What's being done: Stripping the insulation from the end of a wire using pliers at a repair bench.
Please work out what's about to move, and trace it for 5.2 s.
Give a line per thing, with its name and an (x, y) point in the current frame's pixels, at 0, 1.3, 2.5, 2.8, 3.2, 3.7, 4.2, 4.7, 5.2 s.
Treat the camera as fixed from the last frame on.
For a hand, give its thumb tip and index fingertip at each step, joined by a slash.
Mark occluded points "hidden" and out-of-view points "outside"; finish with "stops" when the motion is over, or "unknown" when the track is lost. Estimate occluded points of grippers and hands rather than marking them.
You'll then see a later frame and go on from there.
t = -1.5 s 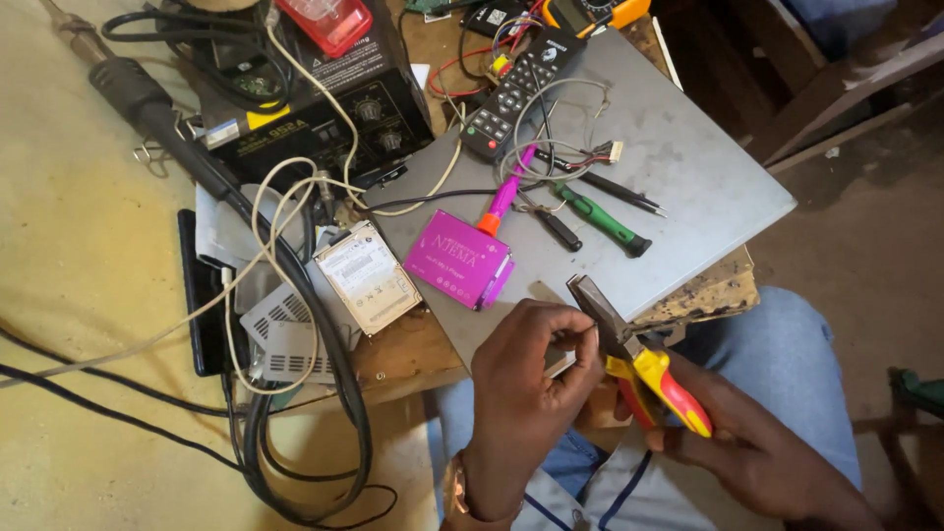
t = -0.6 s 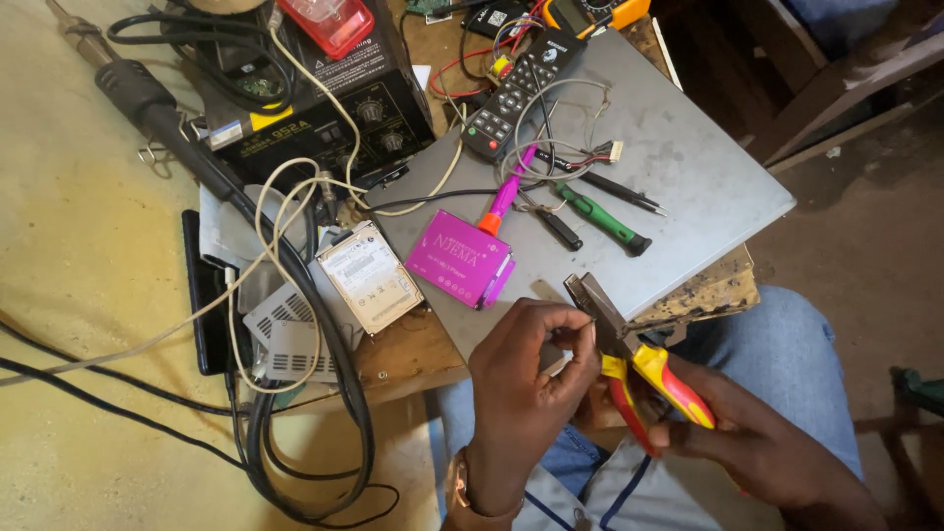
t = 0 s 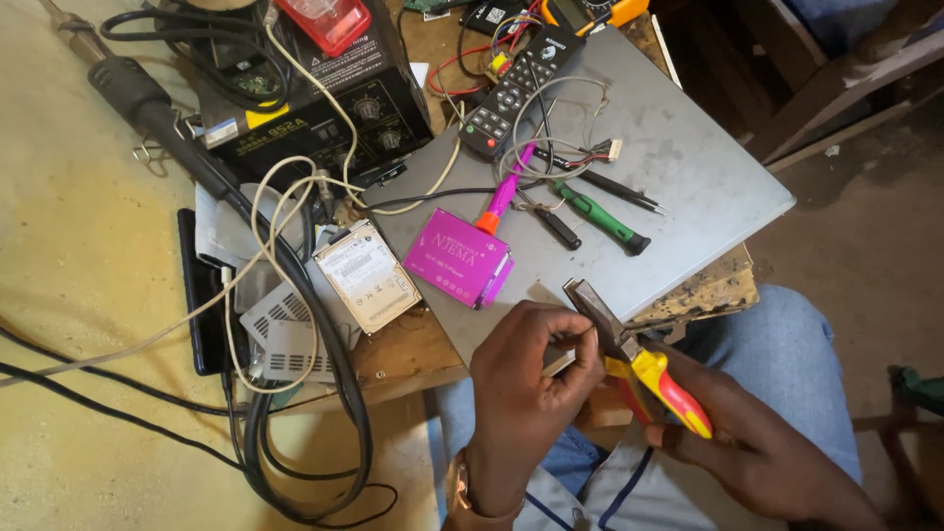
pliers with red and yellow handles: (634, 358) (632, 358) (613, 371) (622, 357) stops
right hand: (652, 426)/(624, 351) (636, 428)/(620, 407) (634, 452)/(601, 399) (646, 446)/(598, 409) (644, 429)/(638, 370) (635, 427)/(610, 352) (649, 436)/(619, 362) (651, 433)/(628, 364) (639, 440)/(613, 362)

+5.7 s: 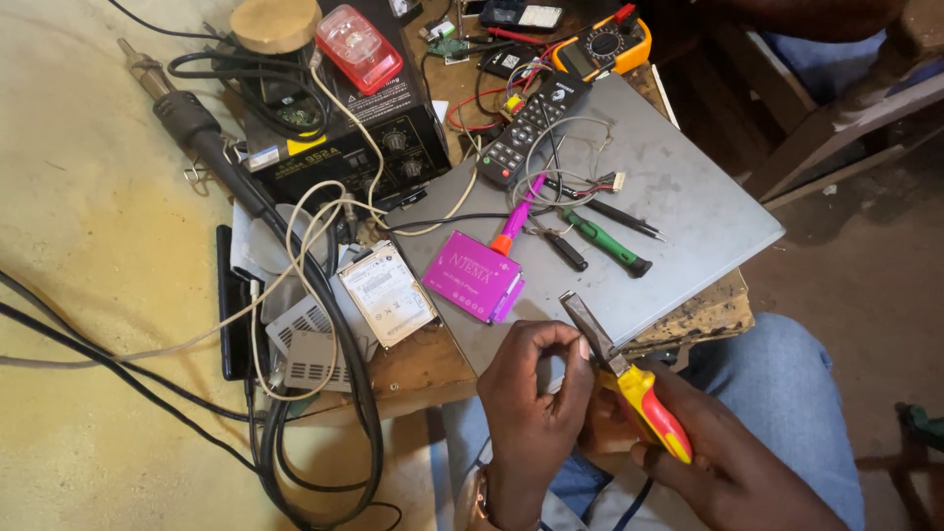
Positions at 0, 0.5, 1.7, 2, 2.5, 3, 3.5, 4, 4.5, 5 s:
short thin wire: hidden hidden (585, 335) (583, 335) (578, 337) (573, 338) (558, 339) (560, 340) (568, 341) (574, 342)
left hand: (580, 343)/(573, 341) (581, 342)/(575, 338) (580, 341)/(575, 336) (582, 344)/(574, 335) (579, 342)/(573, 335) (557, 342)/(559, 336) (549, 345)/(554, 348) (554, 346)/(554, 349) (559, 346)/(560, 348) (567, 347)/(566, 350)
right hand: (631, 451)/(618, 364) (624, 444)/(599, 385) (635, 447)/(611, 379) (630, 448)/(605, 372) (631, 441)/(602, 389) (635, 454)/(608, 424) (610, 462)/(576, 417) (614, 451)/(582, 412) (624, 454)/(603, 364) (627, 456)/(590, 396)

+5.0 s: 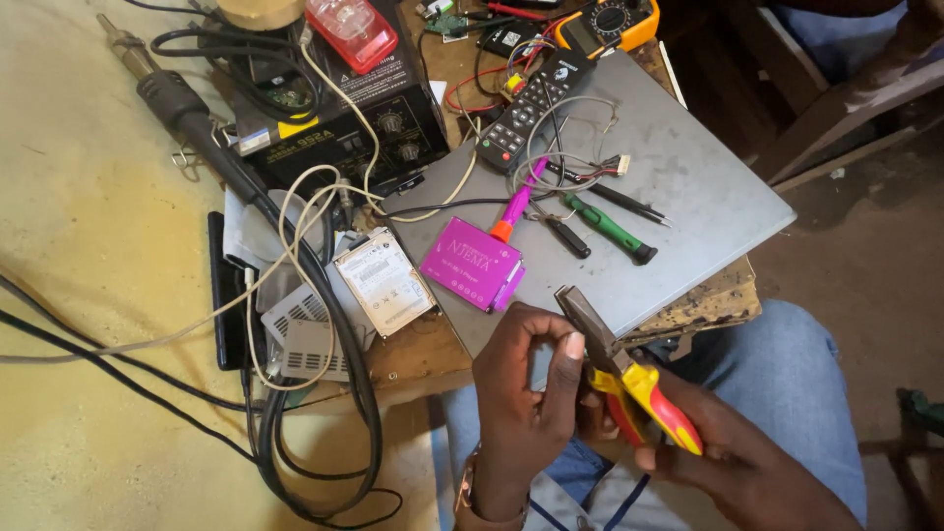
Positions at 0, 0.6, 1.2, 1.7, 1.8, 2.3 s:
pliers with red and yellow handles: (625, 372) (626, 373) (626, 370) (679, 326) (722, 274) (661, 177)
left hand: (573, 338)/(570, 341) (575, 338)/(571, 347) (572, 337)/(573, 342) (549, 354)/(555, 353) (538, 363)/(550, 368) (521, 363)/(536, 362)
right hand: (632, 448)/(594, 387) (634, 446)/(607, 353) (634, 441)/(604, 355) (664, 386)/(675, 362) (709, 338)/(734, 288) (669, 217)/(700, 176)

